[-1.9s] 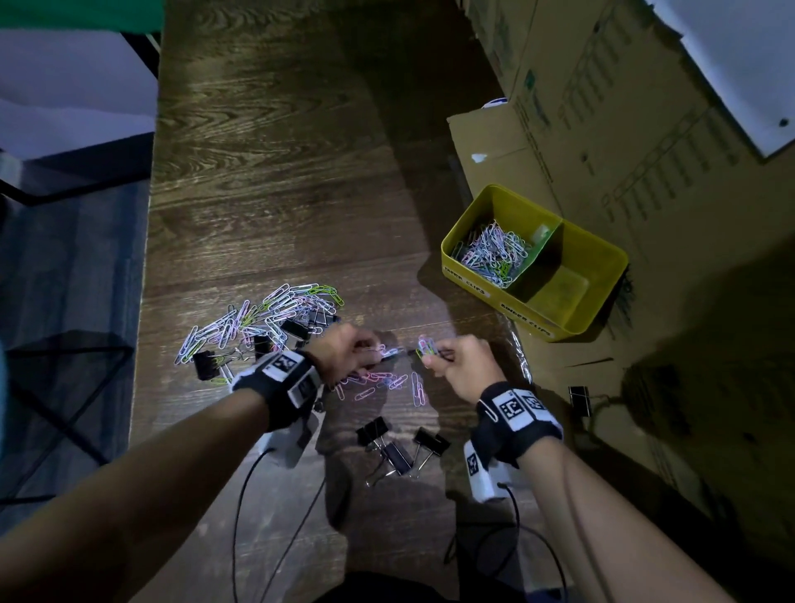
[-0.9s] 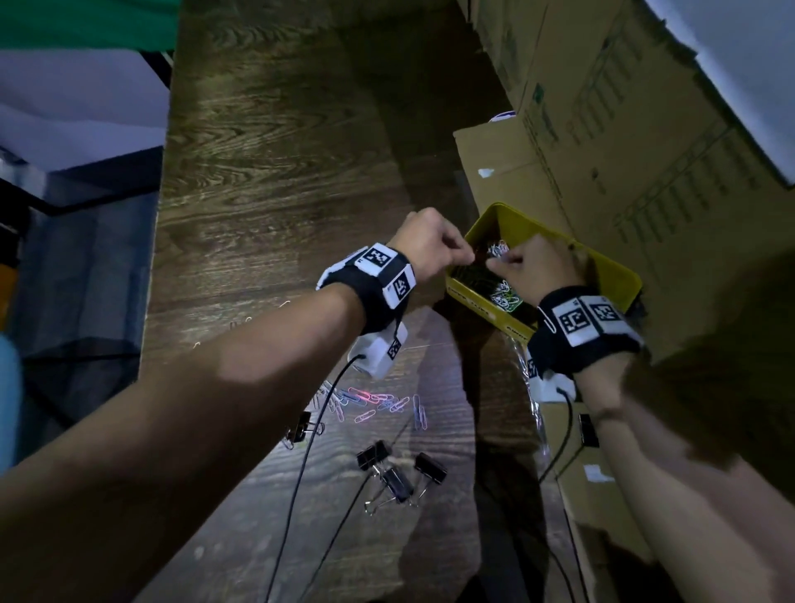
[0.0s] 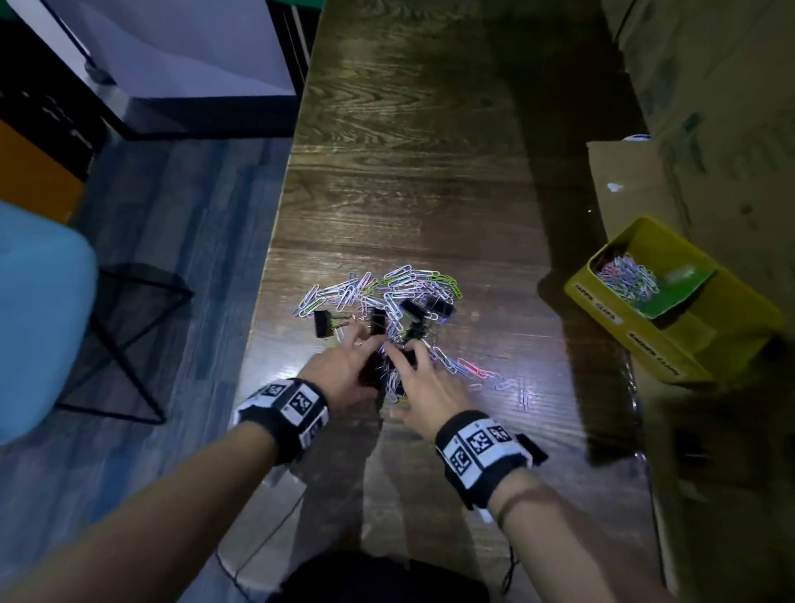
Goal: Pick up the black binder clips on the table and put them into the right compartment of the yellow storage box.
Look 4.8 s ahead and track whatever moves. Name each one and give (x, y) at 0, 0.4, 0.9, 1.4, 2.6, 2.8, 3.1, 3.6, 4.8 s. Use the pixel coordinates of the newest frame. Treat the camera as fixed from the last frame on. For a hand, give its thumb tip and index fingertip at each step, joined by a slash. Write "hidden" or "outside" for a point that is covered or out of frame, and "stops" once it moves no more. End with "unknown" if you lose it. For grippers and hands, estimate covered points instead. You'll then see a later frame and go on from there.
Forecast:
black binder clip: (324, 323) (324, 323) (324, 323) (324, 323) (325, 324) (328, 317) hidden hidden (403, 265)
black binder clip: (378, 321) (378, 321) (378, 321) (378, 321) (378, 321) (378, 321) (373, 313) (376, 272) (431, 254)
black binder clip: (415, 332) (415, 332) (415, 332) (415, 332) (420, 331) (430, 335) (472, 316) hidden (527, 302)
black binder clip: (440, 307) (440, 307) (440, 307) (440, 307) (440, 307) (440, 307) (440, 307) (449, 296) (548, 294)
black binder clip: (371, 369) (366, 376) (375, 375) (350, 381) (392, 463) stops
black binder clip: hidden (397, 374) (404, 382) (423, 392) (437, 470) stops
left hand: (375, 397)/(384, 337) (372, 405)/(369, 361) (371, 399)/(382, 357) (357, 405)/(357, 375) (337, 340)/(327, 315) (338, 331)/(336, 307) (381, 329)/(377, 300) (383, 274)/(386, 264) (422, 324)/(417, 307)
right hand: (401, 406)/(387, 342) (407, 391)/(392, 355) (402, 395)/(400, 372) (412, 420)/(419, 407) (417, 341)/(419, 311) (426, 339)/(428, 319) (476, 310)/(464, 312) (435, 285)/(446, 283) (531, 325)/(541, 304)

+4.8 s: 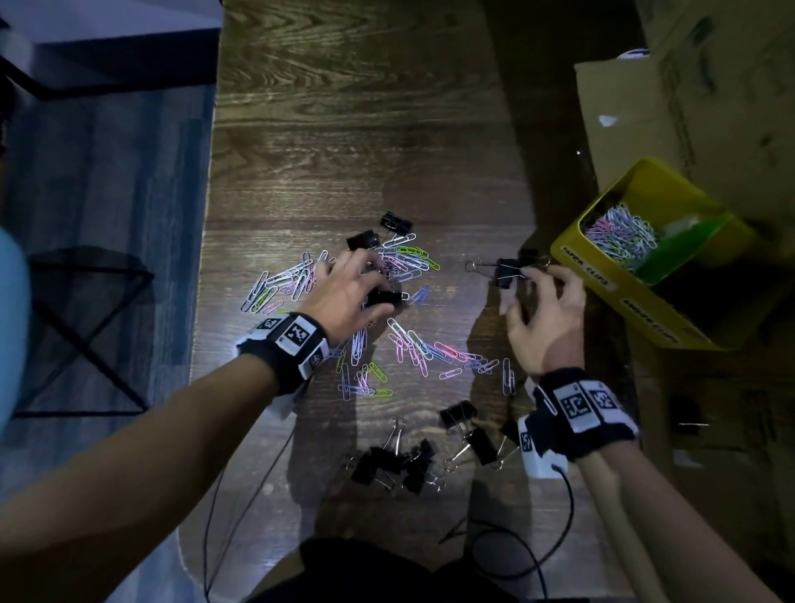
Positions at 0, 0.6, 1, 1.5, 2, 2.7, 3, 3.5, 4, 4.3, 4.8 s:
black binder clip: (363, 241) (359, 195) (354, 179) (356, 179) hidden hidden hidden (394, 207) stops
black binder clip: (395, 224) (395, 224) (395, 224) (394, 224) (354, 187) (377, 206) (388, 207) (419, 274) stops
black binder clip: (384, 298) (372, 245) (365, 210) hidden hidden hidden hidden (416, 220) stops
pile of colored paper clips: (373, 317) (373, 317) (373, 317) (373, 317) (373, 317) (373, 317) (354, 305) (399, 318) (398, 352) (389, 348) (402, 342)
left hand: (390, 308)/(384, 289) (356, 210)/(350, 205) (348, 224)/(347, 194) (364, 205)/(358, 161) (335, 232)/(347, 198) (309, 278)/(348, 252) (308, 271)/(328, 245) (403, 304)/(399, 263) (362, 316)/(357, 270) (344, 340)/(335, 296) (379, 354)/(372, 306)
right hand: (513, 301)/(524, 275) (398, 295)/(382, 261) (399, 297)/(392, 265) (392, 265)/(374, 217) (370, 233)/(356, 198) (376, 206)/(373, 188) (386, 209)/(380, 192) (513, 398)/(513, 390) (451, 343)/(447, 295) (429, 337)/(437, 272) (422, 361)/(453, 309)

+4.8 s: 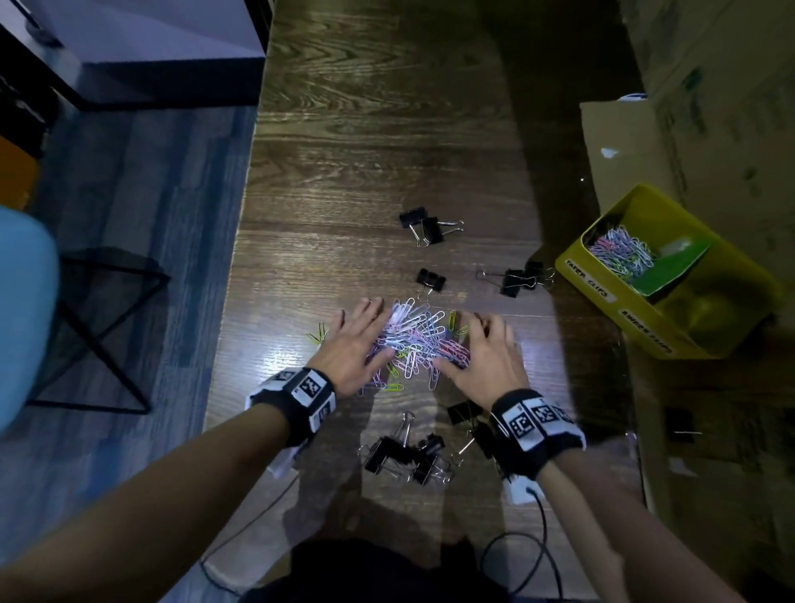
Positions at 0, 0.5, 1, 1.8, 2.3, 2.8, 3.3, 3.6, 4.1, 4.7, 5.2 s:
black binder clip: (430, 280) (430, 280) (430, 280) (430, 280) (430, 280) (428, 278) (449, 263) stops
pile of colored paper clips: (416, 338) (402, 351) (419, 314) (690, 221) (431, 367) (415, 367) (389, 366) (401, 354) (400, 361) (460, 267) (703, 243)
left hand: (393, 349)/(388, 305) (399, 347)/(400, 323) (385, 320)/(387, 307) (644, 221)/(641, 223) (490, 208)/(510, 210) (386, 333)/(413, 312) (326, 342)/(325, 320) (398, 374)/(385, 335) (386, 350)/(382, 335) (450, 263)/(456, 254) (627, 240)/(627, 232)
right hand: (433, 357)/(463, 311) (417, 348)/(425, 326) (456, 333)/(459, 307) (683, 226)/(701, 210) (652, 239)/(641, 214) (449, 335)/(413, 293) (436, 366)/(462, 339) (403, 389)/(424, 341) (424, 352)/(424, 336) (544, 294)/(554, 278) (725, 226)/(745, 213)

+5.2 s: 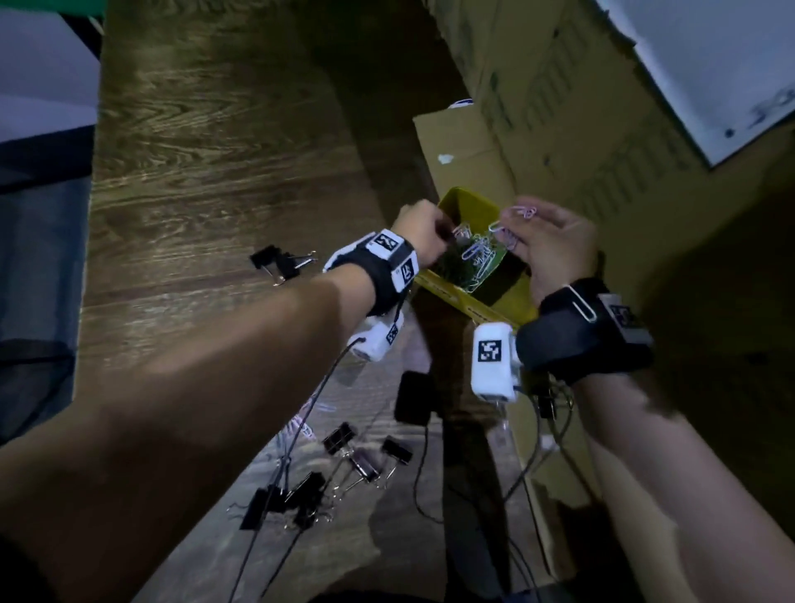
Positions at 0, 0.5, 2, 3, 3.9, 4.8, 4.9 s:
pile of colored paper clips: (484, 239) (271, 423) (267, 401) (280, 346) (460, 238) (263, 406) (267, 404)
left hand: (448, 243)/(451, 234) (316, 264)/(334, 258) (268, 428)/(267, 371) (248, 341)/(259, 329) (423, 230)/(435, 220) (227, 451)/(248, 379) (247, 445)/(254, 376)
right hand: (500, 219)/(515, 204) (443, 229)/(451, 211) (290, 420)/(290, 376) (318, 354)/(317, 335) (461, 223)/(470, 207) (320, 434)/(317, 357) (316, 428)/(311, 359)

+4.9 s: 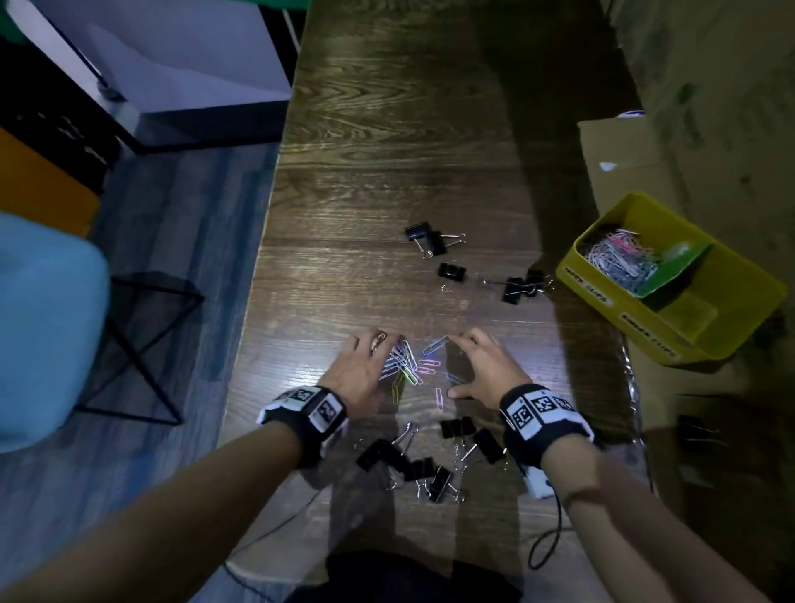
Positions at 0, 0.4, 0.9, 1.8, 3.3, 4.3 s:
pile of colored paper clips: (407, 362) (418, 360) (420, 359) (429, 337) (436, 368) (425, 361)
left hand: (382, 395)/(397, 335) (413, 399)/(408, 329) (404, 370)/(415, 338) (413, 335)/(418, 324) (491, 326)/(525, 326) (420, 375)/(425, 332)
right hand: (446, 397)/(448, 333) (435, 403)/(439, 329) (426, 386)/(425, 339) (460, 349)/(448, 342) (607, 276)/(598, 262) (424, 383)/(433, 340)

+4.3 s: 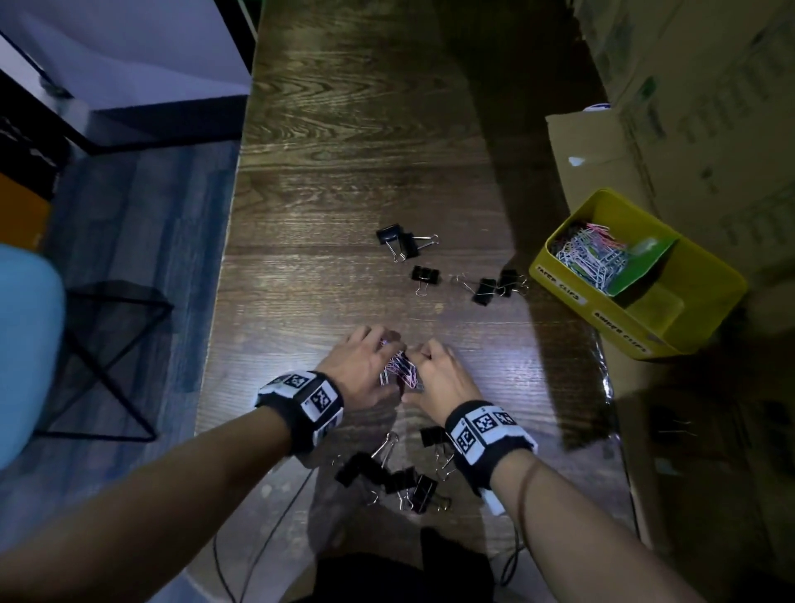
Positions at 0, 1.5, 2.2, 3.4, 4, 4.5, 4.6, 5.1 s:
pile of colored paper clips: (401, 369) (478, 287) (614, 230) (373, 387) (375, 394) stops
left hand: (397, 383)/(400, 339) (453, 285)/(456, 275) (583, 236)/(600, 231) (341, 401)/(358, 391) (357, 400)/(375, 383) (355, 397)/(370, 374) (357, 398)/(369, 381) (352, 380)/(352, 380)
right hand: (402, 392)/(409, 347) (494, 312)/(498, 296) (623, 235)/(612, 233) (392, 391)/(393, 381) (388, 401)/(391, 384) (393, 404)/(390, 397) (388, 401)/(389, 395) (385, 395)/(392, 401)

